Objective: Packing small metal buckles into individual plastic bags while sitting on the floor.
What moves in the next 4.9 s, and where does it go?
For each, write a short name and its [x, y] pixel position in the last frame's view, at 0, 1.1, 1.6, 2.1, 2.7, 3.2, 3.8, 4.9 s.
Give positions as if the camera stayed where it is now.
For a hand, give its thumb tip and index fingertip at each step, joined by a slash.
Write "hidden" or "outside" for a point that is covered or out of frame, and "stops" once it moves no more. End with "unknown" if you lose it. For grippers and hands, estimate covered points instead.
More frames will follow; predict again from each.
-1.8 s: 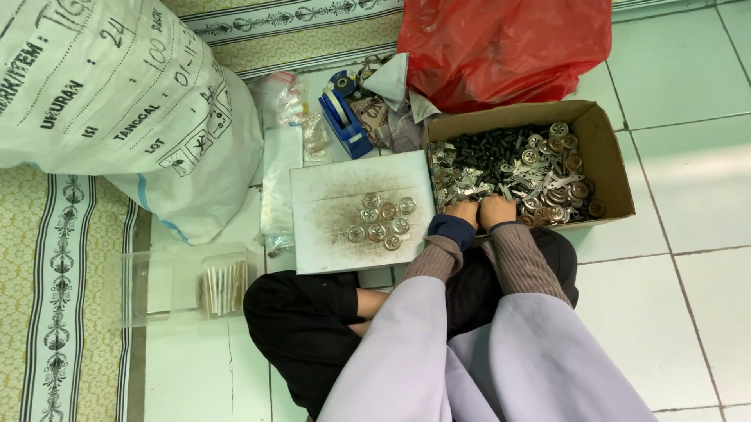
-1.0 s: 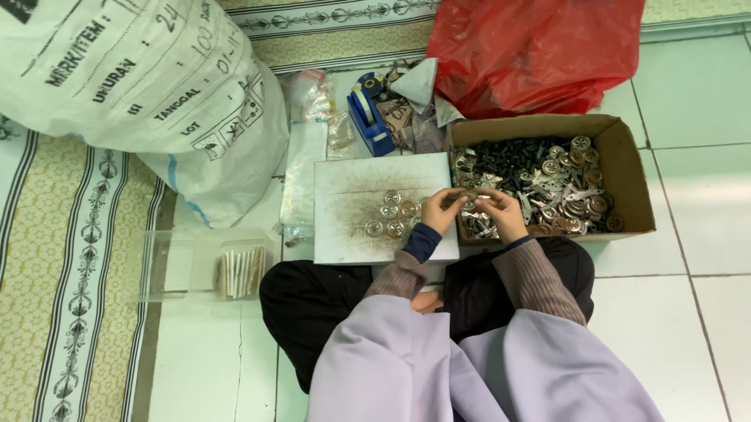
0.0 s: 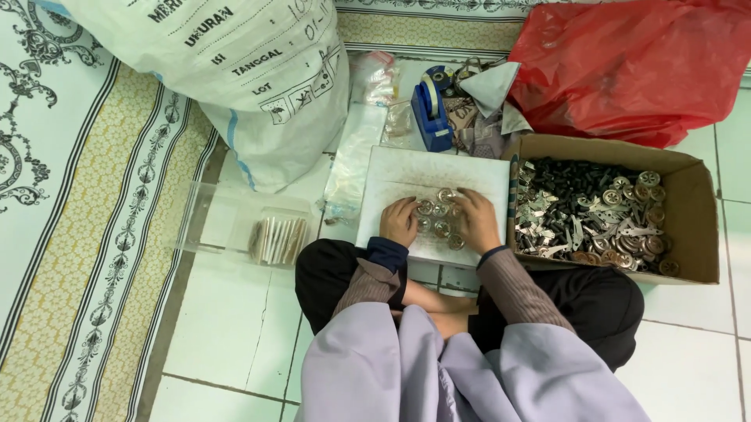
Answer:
round metal buckle: [424, 206] [424, 206] [424, 206] [424, 206] [424, 206] [424, 206] [427, 194] [430, 190]
round metal buckle: hidden hidden hidden [571, 206] [544, 213] [434, 232] hidden hidden
left hand: [413, 212]/[421, 202] [557, 226]/[553, 213] [554, 227]/[550, 222] [565, 208]/[561, 199] [535, 219]/[538, 215] [422, 235]/[428, 230] [436, 228]/[437, 201] [449, 226]/[449, 209]
right hand: [465, 208]/[450, 197] [568, 225]/[567, 217] [572, 234]/[582, 229] [582, 207]/[590, 200] [553, 216]/[554, 210] [443, 231]/[444, 234] [441, 227]/[456, 196] [470, 209]/[474, 186]

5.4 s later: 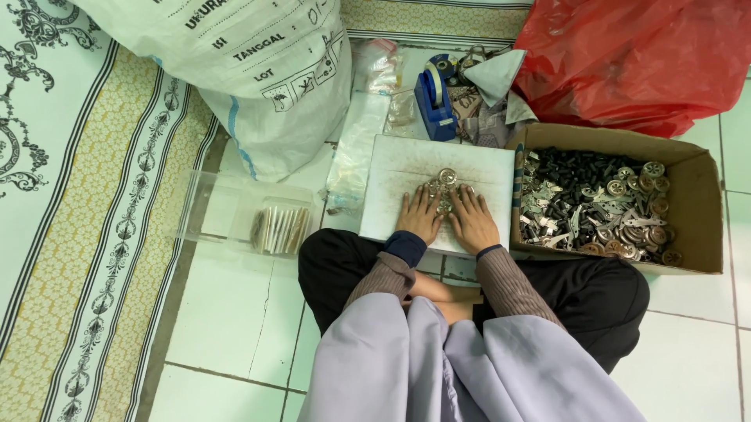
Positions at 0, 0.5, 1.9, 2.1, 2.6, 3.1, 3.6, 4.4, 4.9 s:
clear plastic bag: hidden hidden [335, 164] [374, 217] [412, 225] [407, 232] [403, 229] [421, 210] [426, 196]
left hand: [442, 213]/[440, 190] [367, 183]/[357, 169] [342, 172]/[340, 171] [375, 206]/[367, 202] [418, 233]/[413, 227] [401, 232]/[395, 227] [385, 223]/[389, 218] [412, 195]/[402, 179] [403, 173]/[406, 168]
right hand: [448, 214]/[450, 189] [412, 206]/[409, 188] [394, 205]/[385, 203] [382, 227]/[389, 205] [421, 232]/[418, 213] [413, 221]/[413, 218] [422, 231]/[420, 213] [452, 201]/[447, 192] [454, 187]/[451, 173]

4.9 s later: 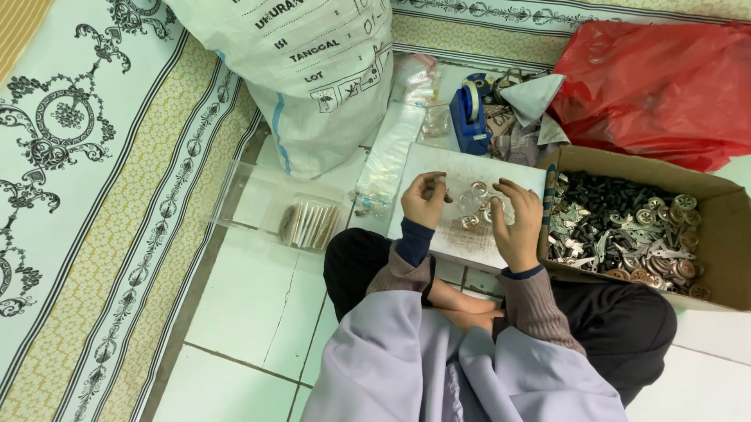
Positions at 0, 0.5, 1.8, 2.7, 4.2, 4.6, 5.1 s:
clear plastic bag: [462, 205] [430, 194] [399, 188] [438, 200] [433, 204] [439, 209] [410, 209]
left hand: [442, 181]/[445, 176] [415, 164]/[415, 162] [381, 155]/[387, 152] [427, 168]/[423, 170] [421, 170]/[417, 175] [433, 172]/[429, 175] [392, 172]/[392, 169]
right hand: [494, 197]/[493, 184] [462, 232]/[465, 211] [477, 196]/[481, 184] [470, 202]/[475, 196] [476, 193]/[472, 181] [462, 191]/[457, 165] [488, 193]/[505, 166]

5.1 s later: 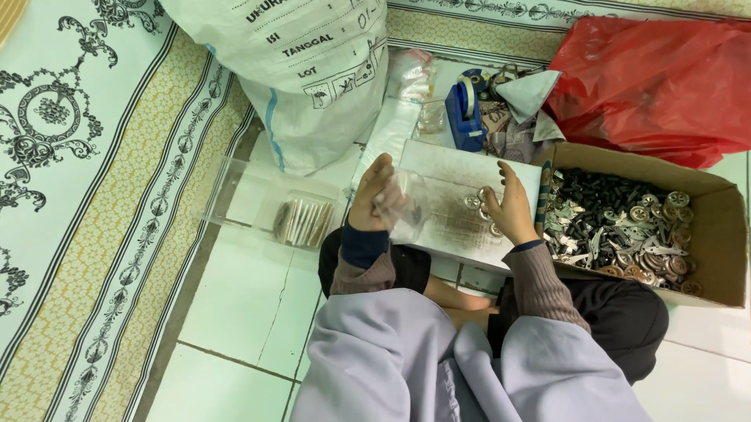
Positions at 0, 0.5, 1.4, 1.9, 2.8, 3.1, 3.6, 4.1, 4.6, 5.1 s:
clear plastic bag: [406, 205] [428, 210] [447, 207] [423, 188] [452, 198] [449, 201] [451, 204] [426, 188] [420, 192] [456, 201]
left hand: [387, 168]/[388, 164] [427, 176]/[423, 177] [434, 172]/[430, 176] [397, 151]/[395, 156] [436, 162]/[433, 167] [438, 162]/[436, 168] [442, 164]/[437, 172] [398, 157]/[404, 161] [404, 155]/[396, 165] [443, 168]/[438, 175]
right hand: [485, 188]/[502, 161] [473, 207]/[473, 192] [456, 191]/[460, 181] [467, 209]/[465, 192] [498, 178]/[489, 168] [476, 184]/[467, 176] [477, 187]/[467, 177] [489, 184]/[496, 167] [483, 216]/[486, 198] [508, 177]/[518, 159]

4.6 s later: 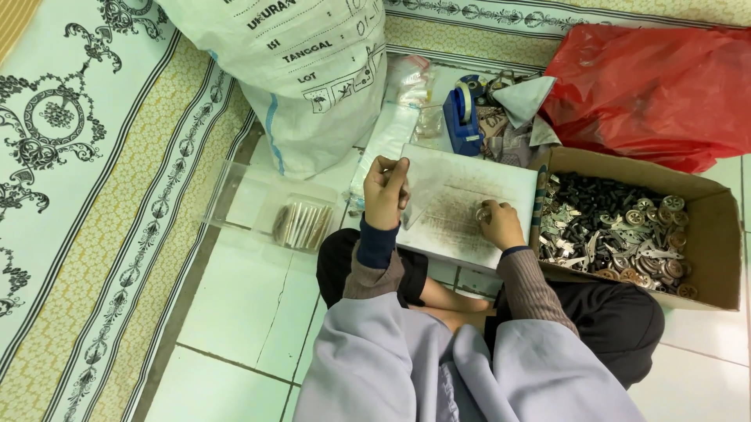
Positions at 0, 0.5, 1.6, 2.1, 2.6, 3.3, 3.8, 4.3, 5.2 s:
clear plastic bag: [420, 197] [456, 206] [462, 210] [460, 214] [438, 198] [463, 209] [464, 206] [438, 198] [468, 202]
round metal buckle: [495, 232] [495, 232] [495, 232] [495, 232] [495, 232] [495, 232] [495, 232] [494, 223] [502, 202]
left hand: [404, 161]/[397, 170] [443, 174]/[438, 180] [455, 180]/[449, 183] [447, 173]/[443, 178] [428, 169]/[425, 177] [455, 180]/[449, 186] [453, 177]/[449, 181] [429, 168]/[423, 176] [454, 184]/[449, 190]
right hand: [483, 221]/[486, 203] [508, 183]/[517, 165] [493, 191]/[494, 187] [509, 182]/[509, 167] [484, 222]/[483, 205] [541, 183]/[527, 171] [507, 190]/[506, 167] [492, 236]/[489, 214] [497, 206]/[512, 201]

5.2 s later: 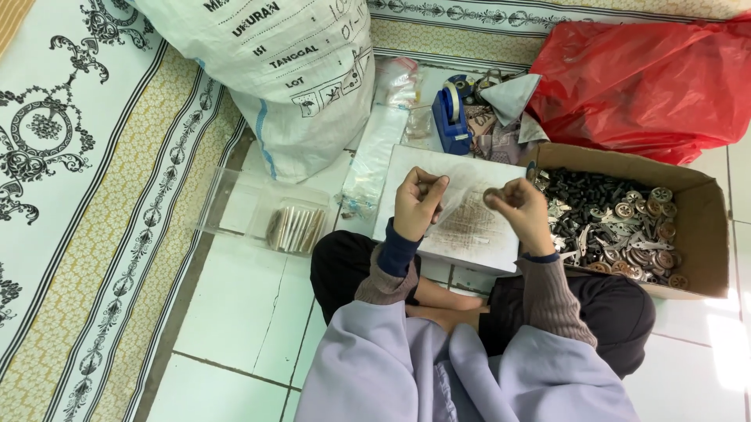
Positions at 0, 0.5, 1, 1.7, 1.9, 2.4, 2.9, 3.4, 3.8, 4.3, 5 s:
clear plastic bag: [458, 197] [450, 213] [418, 195] [455, 171] [441, 179] [441, 184] [455, 190] [469, 202] [464, 208] [465, 222] [465, 201]
round metal buckle: [493, 197] [464, 187] hidden hidden hidden hidden hidden hidden hidden hidden hidden
left hand: [443, 180]/[438, 186] [444, 180]/[438, 186] [397, 172]/[397, 165] [430, 201]/[417, 175] [449, 237]/[448, 216] [442, 241]/[438, 226] [439, 233]/[436, 221] [443, 224]/[441, 211] [465, 240]/[462, 226] [447, 223]/[439, 244] [456, 228]/[456, 208]
right hand: [488, 201]/[503, 195] [463, 184]/[464, 179] [459, 219]/[465, 182] [468, 206]/[464, 220] [459, 216]/[463, 223] [461, 221]/[458, 217] [477, 218]/[477, 220] [489, 209]/[491, 209] [491, 210]/[487, 202] [470, 233]/[471, 223] [458, 230]/[461, 211]

